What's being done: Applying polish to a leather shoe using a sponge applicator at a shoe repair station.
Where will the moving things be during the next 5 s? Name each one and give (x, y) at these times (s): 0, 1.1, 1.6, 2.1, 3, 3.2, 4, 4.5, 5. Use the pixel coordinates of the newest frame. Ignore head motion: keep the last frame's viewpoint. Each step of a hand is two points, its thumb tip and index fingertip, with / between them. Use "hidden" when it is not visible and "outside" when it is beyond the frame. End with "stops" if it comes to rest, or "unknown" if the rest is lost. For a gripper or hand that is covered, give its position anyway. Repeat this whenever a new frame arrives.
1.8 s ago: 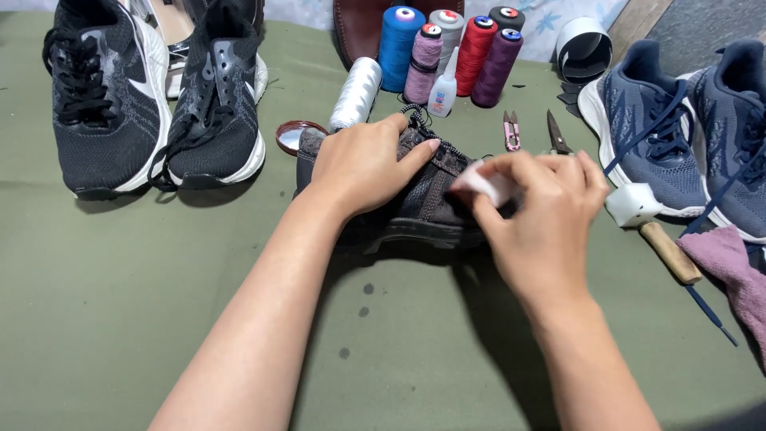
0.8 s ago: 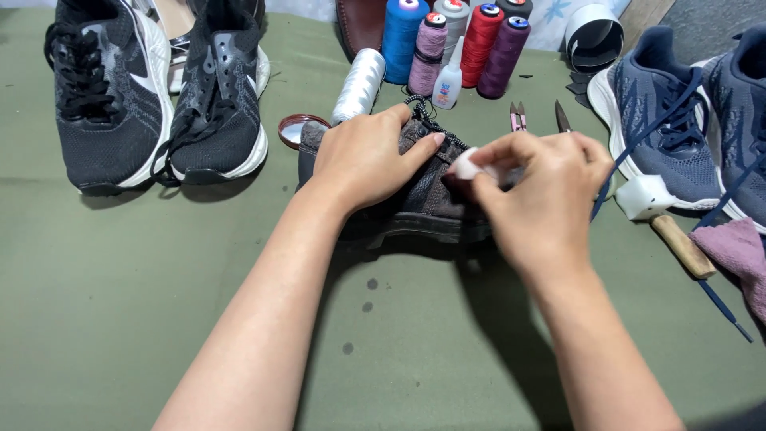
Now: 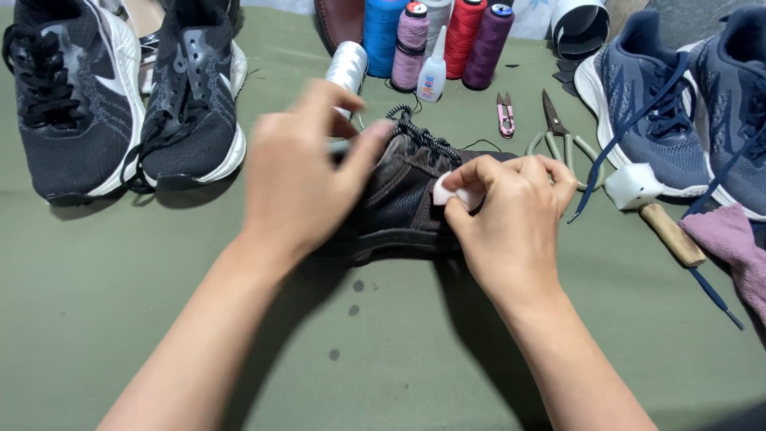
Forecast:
dark brown lace-up leather shoe: (401, 194) (411, 209) (563, 278) (435, 135) (442, 167) (453, 164) (436, 161) (396, 162) (398, 161)
white polish-stained sponge: (452, 192) (487, 252) (488, 210) (490, 170) (511, 166) (550, 187) (513, 228) (440, 256) (402, 273)
left hand: (386, 129)/(358, 114) (367, 280)/(312, 207) (476, 307)/(494, 282) (422, 192)/(371, 149) (419, 259)/(417, 217) (447, 184)/(433, 162) (453, 177)/(432, 215) (384, 218)/(382, 250) (364, 216)/(373, 229)
right hand: (456, 200)/(446, 190) (493, 261)/(519, 235) (562, 275)/(560, 254) (482, 182)/(503, 158) (509, 180)/(530, 146) (552, 203)/(582, 194) (495, 231)/(533, 209) (420, 260)/(442, 229) (390, 261)/(396, 251)

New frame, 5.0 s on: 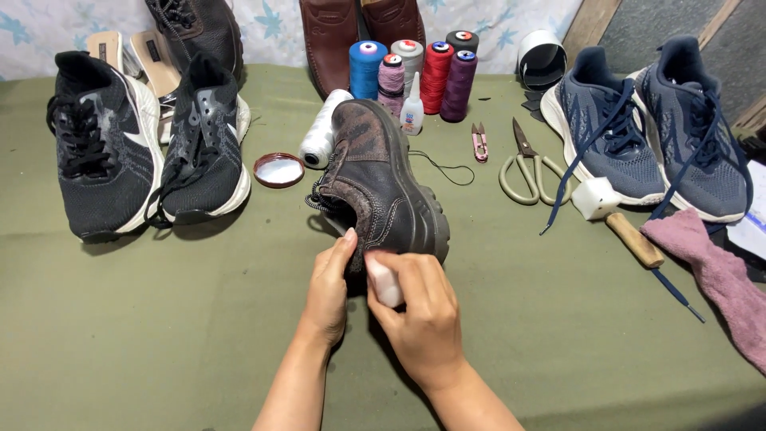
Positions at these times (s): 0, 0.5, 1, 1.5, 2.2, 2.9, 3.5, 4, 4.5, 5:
white polish-stained sponge: (383, 279) (387, 274) (367, 291) (373, 286) (375, 300) (397, 280) (417, 241) (380, 254) (360, 280) (360, 299)
left hand: (353, 235)/(362, 246) (352, 237)/(360, 231) (353, 234)/(358, 254) (352, 233)/(343, 259) (352, 236)/(367, 242) (358, 234)/(365, 240) (336, 223)/(379, 230) (322, 224)/(374, 224) (319, 221)/(382, 227) (316, 220)/(387, 224)
right hand: (372, 269)/(377, 260) (374, 265)/(384, 250) (356, 284)/(358, 269) (362, 281)/(366, 263) (364, 299)/(360, 282) (377, 278)/(389, 256) (399, 246)/(414, 218) (365, 261)/(381, 227) (362, 295)/(357, 257) (351, 307)/(353, 274)

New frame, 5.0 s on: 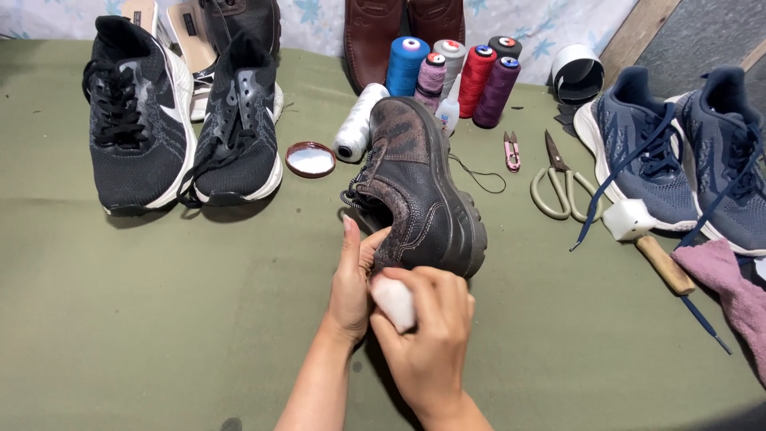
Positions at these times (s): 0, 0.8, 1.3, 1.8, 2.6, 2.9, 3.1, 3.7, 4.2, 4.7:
white polish-stained sponge: (393, 300) (410, 282) (431, 276) (455, 270) (450, 272) (433, 267) (426, 269) (428, 267) (426, 269) (419, 269)
left hand: (353, 217)/(422, 226) (352, 222)/(401, 243) (401, 232)/(395, 247) (410, 235)/(412, 231) (381, 225)/(391, 212) (381, 221)/(400, 209) (385, 219)/(411, 220) (385, 218)/(411, 224) (385, 221)/(382, 249) (378, 223)/(390, 210)
right hand: (383, 308)/(388, 275) (408, 295)/(413, 261) (419, 278)/(447, 254) (438, 273)/(474, 254) (431, 275)/(483, 246) (412, 267)/(444, 255) (407, 267)/(428, 262) (416, 266)/(435, 255) (413, 259)/(421, 266) (406, 258)/(417, 259)

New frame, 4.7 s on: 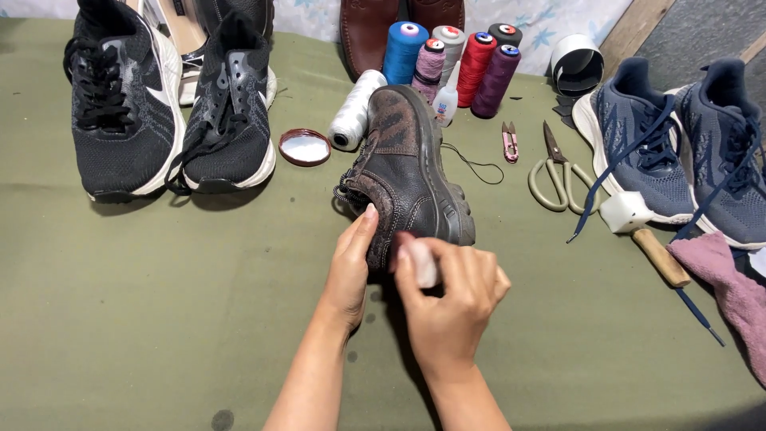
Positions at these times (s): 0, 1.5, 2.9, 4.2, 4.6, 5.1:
white polish-stained sponge: (416, 261) (405, 274) (444, 222) (423, 240) (380, 275) (393, 269)
left hand: (374, 213)/(386, 201) (350, 205)/(400, 219) (362, 204)/(402, 223) (337, 204)/(413, 209) (334, 203)/(408, 218) (334, 204)/(409, 218)
right hand: (403, 250)/(415, 250) (394, 282)/(411, 258) (428, 225)/(443, 214) (413, 247)/(431, 219) (376, 280)/(378, 267) (387, 280)/(393, 253)

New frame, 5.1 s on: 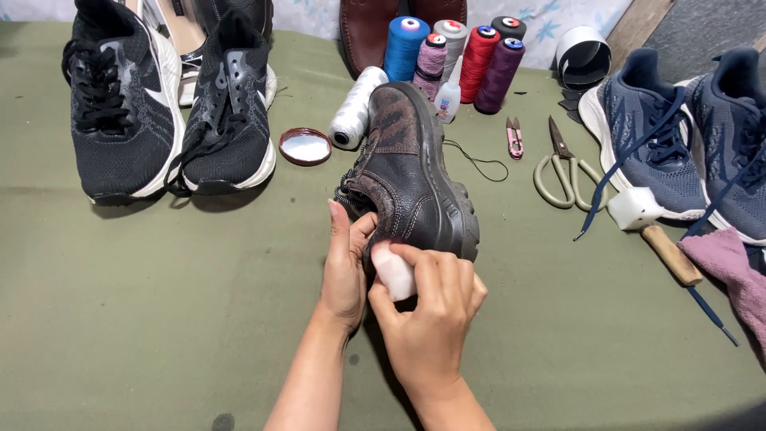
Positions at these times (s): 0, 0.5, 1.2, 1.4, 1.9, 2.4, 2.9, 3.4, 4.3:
dark brown lace-up leather shoe: (407, 174) (394, 179) (403, 176) (404, 176) (393, 177) stops
white polish-stained sponge: (393, 269) (430, 195) (403, 251) (400, 267) (414, 181) (409, 192) (421, 168) (408, 174) (409, 196)
left hand: (332, 203)/(408, 217) (340, 203)/(407, 217) (344, 204)/(405, 213) (342, 203)/(407, 214) (348, 206)/(392, 206) (341, 203)/(398, 220) (348, 206)/(399, 203) (348, 205)/(402, 202) (342, 200)/(399, 213)
right hand: (387, 281)/(392, 253) (424, 192)/(438, 174) (394, 240)/(406, 246) (393, 250)/(403, 260) (405, 187)/(410, 180) (398, 196)/(410, 187) (399, 165)/(411, 159) (395, 183)/(401, 163) (399, 207)/(415, 206)

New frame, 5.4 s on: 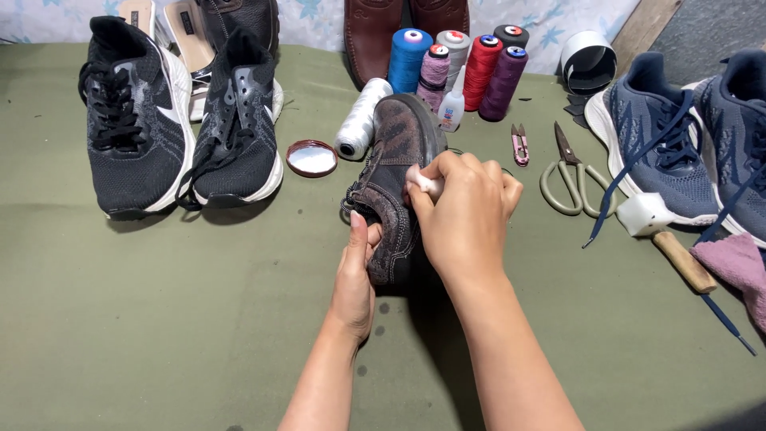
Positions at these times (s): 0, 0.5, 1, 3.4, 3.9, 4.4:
white polish-stained sponge: (423, 181) (422, 198) (420, 209) stops
left hand: (344, 214)/(398, 229) (343, 216)/(396, 231) (346, 208)/(405, 223) (23, 225)/(40, 215) unknown
right hand: (414, 184)/(425, 187) (409, 203)/(423, 202) (411, 222)/(422, 216) (407, 214)/(429, 216) stops

